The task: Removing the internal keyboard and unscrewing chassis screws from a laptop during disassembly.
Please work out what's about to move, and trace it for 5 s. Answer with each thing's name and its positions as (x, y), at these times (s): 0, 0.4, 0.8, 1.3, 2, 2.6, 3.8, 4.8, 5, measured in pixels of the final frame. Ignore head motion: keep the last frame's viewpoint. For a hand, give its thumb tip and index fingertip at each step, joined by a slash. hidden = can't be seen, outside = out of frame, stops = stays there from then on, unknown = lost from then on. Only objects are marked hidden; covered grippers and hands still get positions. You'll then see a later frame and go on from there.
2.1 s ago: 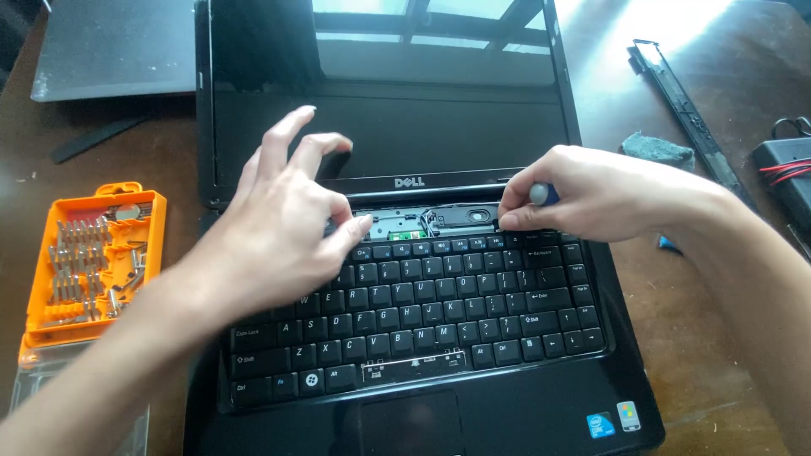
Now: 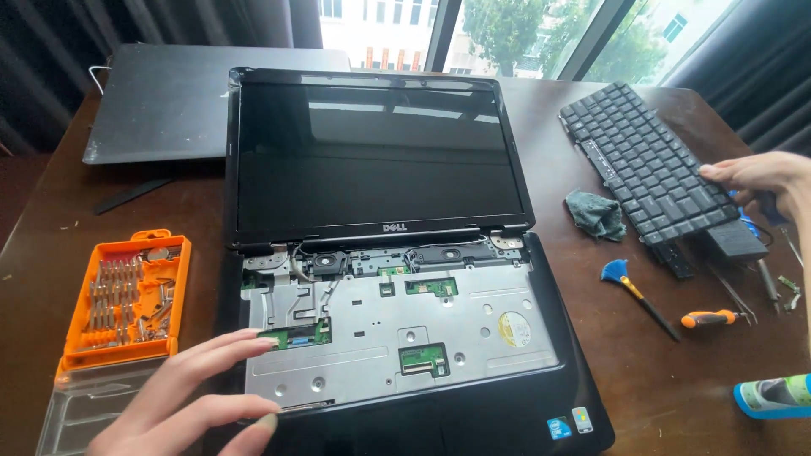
black laptop keyboard: (646, 161) (622, 176) (643, 255) stops
blue and grey screwdriver: hidden hidden (676, 228) (593, 240) (606, 236) (598, 236) (549, 211) (558, 215) (558, 213)
left hand: (279, 424)/(289, 413) (276, 400)/(283, 411) (323, 427)/(281, 311) (334, 447)/(297, 328) outside/(293, 338) outside/(297, 334) (326, 444)/(300, 334) stops
right hand: (746, 177)/(749, 183) (675, 190)/(692, 199) (660, 195)/(656, 143) (615, 220)/(655, 194) (626, 214)/(660, 194) (620, 213)/(655, 193) (554, 166)/(562, 147) (573, 192)/(561, 159) (551, 173)/(581, 196)

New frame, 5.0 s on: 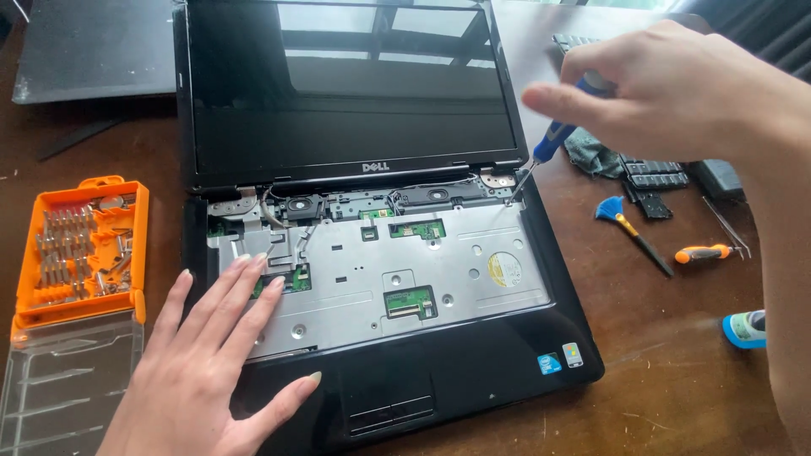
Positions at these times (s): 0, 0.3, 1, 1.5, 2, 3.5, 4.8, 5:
right hand: (549, 88)/(580, 117) (555, 89)/(581, 98) (577, 110)/(576, 103) (557, 101)/(570, 93) (548, 86)/(564, 83) (546, 96)/(585, 104) (579, 99)/(580, 84) (566, 92)/(583, 88)

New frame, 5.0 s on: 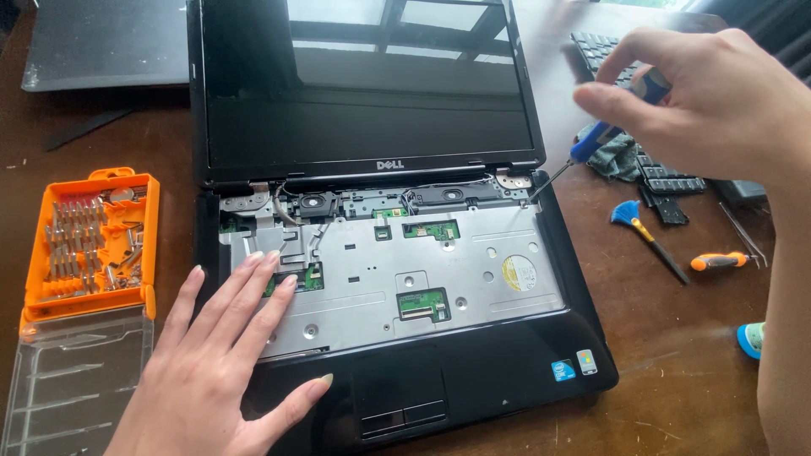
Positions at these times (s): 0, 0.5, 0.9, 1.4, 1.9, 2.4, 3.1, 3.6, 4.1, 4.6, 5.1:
blue and grey screwdriver: (590, 142) (587, 147) (588, 148) (589, 147) (586, 146) (588, 149) (593, 152) (590, 151) (632, 130) (619, 154) (579, 133)
right hand: (591, 96)/(608, 91) (602, 102)/(602, 95) (604, 98)/(603, 93) (607, 115)/(604, 101) (588, 113)/(613, 106) (594, 108)/(600, 98) (591, 112)/(604, 98) (605, 136)/(605, 106) (657, 70)/(670, 64) (661, 50)/(639, 92) (656, 66)/(644, 77)

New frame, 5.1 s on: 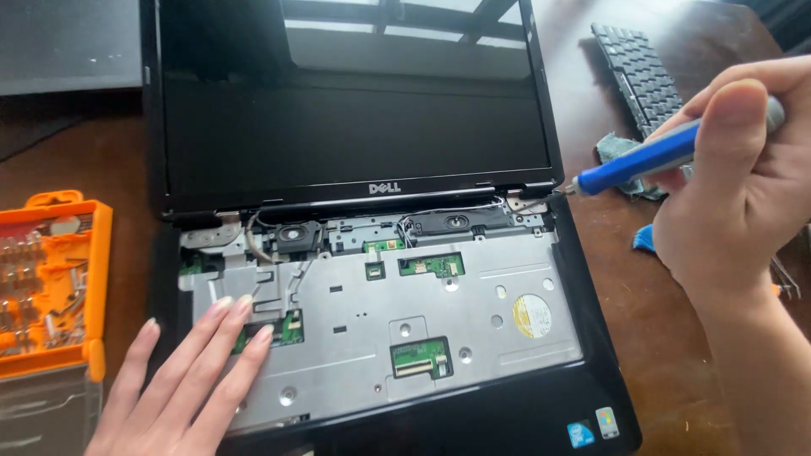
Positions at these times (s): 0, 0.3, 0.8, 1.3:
blue and grey screwdriver: (615, 172) (567, 163) (586, 176) (588, 177)
left hand: outside/(268, 331) (270, 409)/(261, 335) (263, 407)/(265, 336) (333, 431)/(304, 335)
right hand: (734, 102)/(703, 106) (643, 108)/(635, 107) (652, 93)/(622, 149) (537, 169)/(532, 176)

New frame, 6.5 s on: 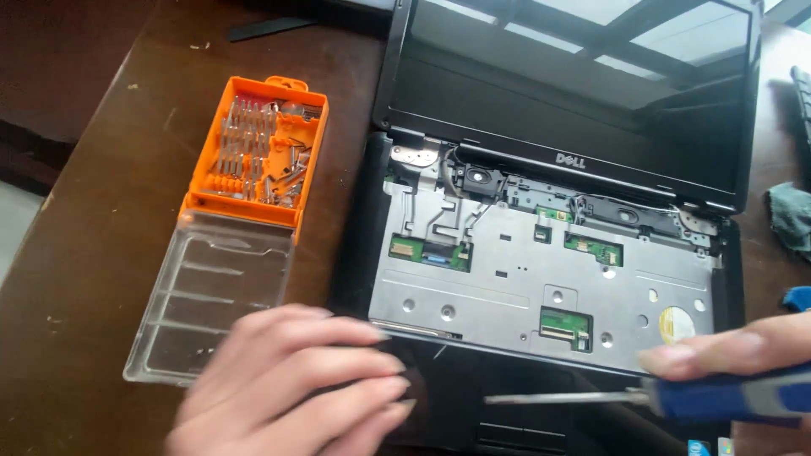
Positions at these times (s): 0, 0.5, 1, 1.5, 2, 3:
blue and grey screwdriver: (691, 398) (711, 373) (686, 359) (741, 373) (722, 378) (768, 381)
tiny metal screw: (488, 400) (495, 381) (490, 362) (501, 363) (498, 375) (517, 371)
left hand: (411, 409)/(396, 394) (510, 385)/(496, 376) (498, 375)/(487, 361) (508, 396)/(488, 336) (513, 377)/(494, 374) (525, 406)/(493, 359)
right hand: (779, 379)/(697, 359) outside/(746, 301) (764, 333)/(708, 295) outside/(796, 321) outside/(765, 313) outside/(800, 330)

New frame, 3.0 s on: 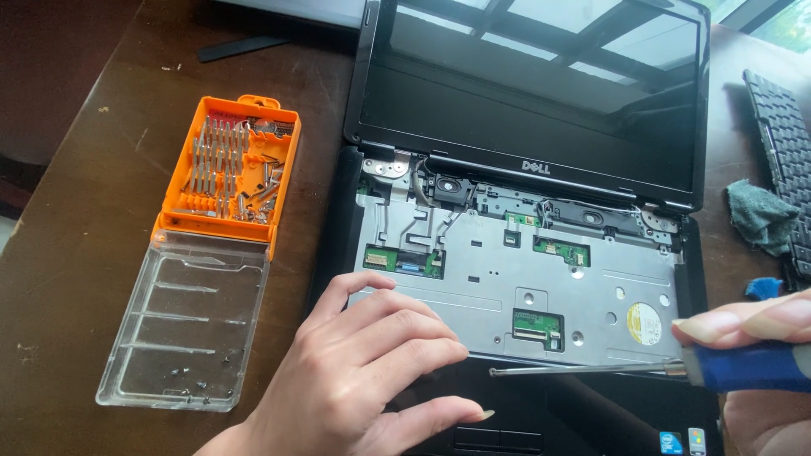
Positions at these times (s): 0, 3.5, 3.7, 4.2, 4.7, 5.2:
blue and grey screwdriver: (722, 367) (706, 208) (690, 217) (708, 229) (683, 238) (688, 247)
right hand: outside/(749, 318) (742, 181)/outside (735, 161)/(791, 163) (773, 177)/(776, 185) (707, 178)/(755, 193) (709, 193)/(752, 200)

